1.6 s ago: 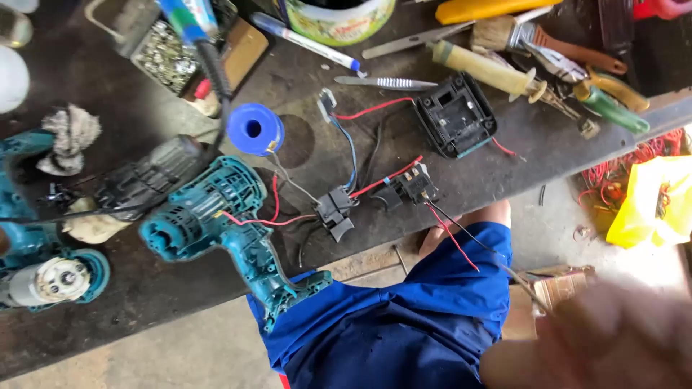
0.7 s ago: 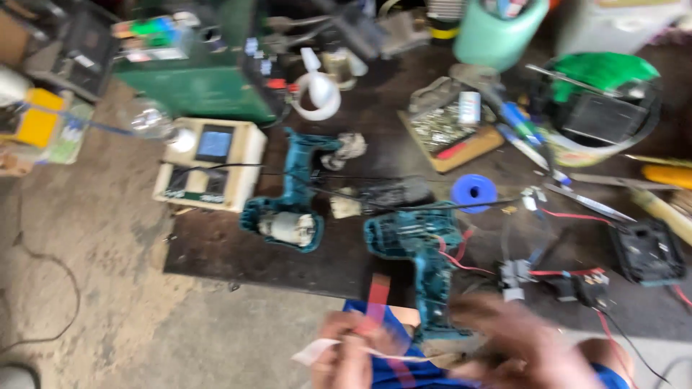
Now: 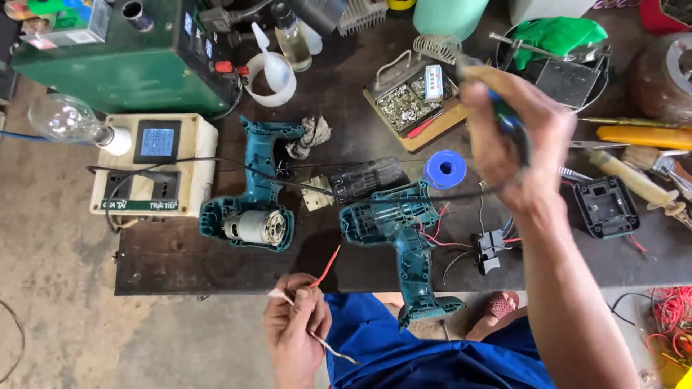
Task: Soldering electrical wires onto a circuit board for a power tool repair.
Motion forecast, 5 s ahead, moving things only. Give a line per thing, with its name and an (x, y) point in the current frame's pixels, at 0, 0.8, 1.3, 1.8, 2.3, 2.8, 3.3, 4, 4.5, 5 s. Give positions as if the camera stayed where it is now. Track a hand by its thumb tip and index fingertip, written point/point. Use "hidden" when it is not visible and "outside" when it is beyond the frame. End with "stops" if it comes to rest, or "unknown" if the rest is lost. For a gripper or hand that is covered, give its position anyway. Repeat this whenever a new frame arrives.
blue and green soldering iron: (497, 106) (553, 251) (537, 263) (530, 248) (554, 238) (500, 119) (485, 118) stops
pair of red and white wires: (307, 307) (350, 148) (345, 143) (376, 151) (361, 155) (372, 142) (372, 136) stops
left hand: (306, 289)/(316, 289) (342, 107)/(354, 115) (337, 105)/(349, 108) (375, 117)/(384, 120) (387, 118)/(387, 127) (394, 110)/(394, 108) stops
right hand: (474, 88)/(466, 72) (565, 270)/(542, 247) (553, 284)/(532, 259) (549, 274)/(525, 249) (565, 243)/(546, 221) (494, 111)/(490, 106) (481, 108)/(475, 106) stops

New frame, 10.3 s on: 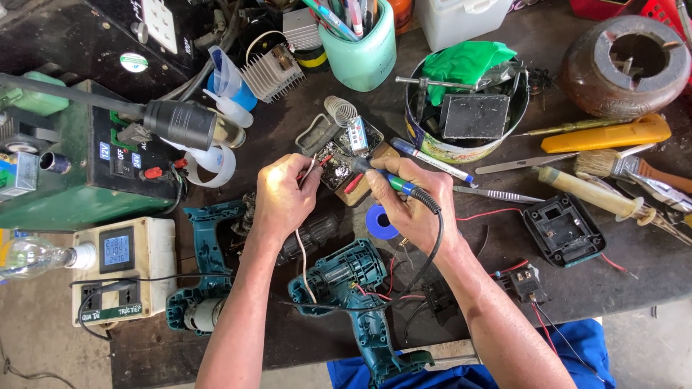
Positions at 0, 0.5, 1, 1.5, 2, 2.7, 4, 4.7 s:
left hand: (318, 168)/(318, 166) (318, 169)/(316, 168) (316, 169)/(315, 168) (315, 168)/(315, 166) (316, 169)/(318, 169) (314, 168)/(316, 171) (312, 184)/(316, 180) (300, 175)/(310, 177)

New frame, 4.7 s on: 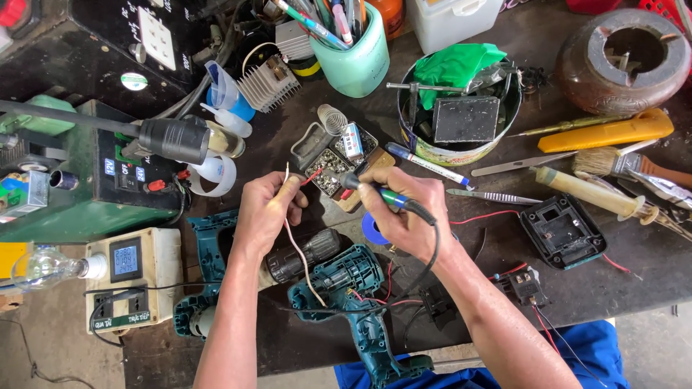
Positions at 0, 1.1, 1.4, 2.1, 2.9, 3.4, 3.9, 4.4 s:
blue and green soldering iron: (376, 192) (376, 187) (375, 188) (379, 186) (379, 187) (378, 186) (378, 187) (390, 183)
left hand: (297, 181)/(308, 183) (314, 186)/(316, 184) (315, 189)/(313, 186) (313, 186)/(312, 184) (315, 188)/(315, 185) (314, 190)/(318, 181) (311, 191)/(315, 182) (299, 180)/(304, 177)
right hand: (364, 187)/(361, 184) (361, 183)/(360, 178) (360, 184)/(359, 179) (363, 183)/(362, 178) (364, 182)/(365, 180) (364, 182)/(363, 180) (363, 184)/(363, 181) (373, 176)/(372, 174)

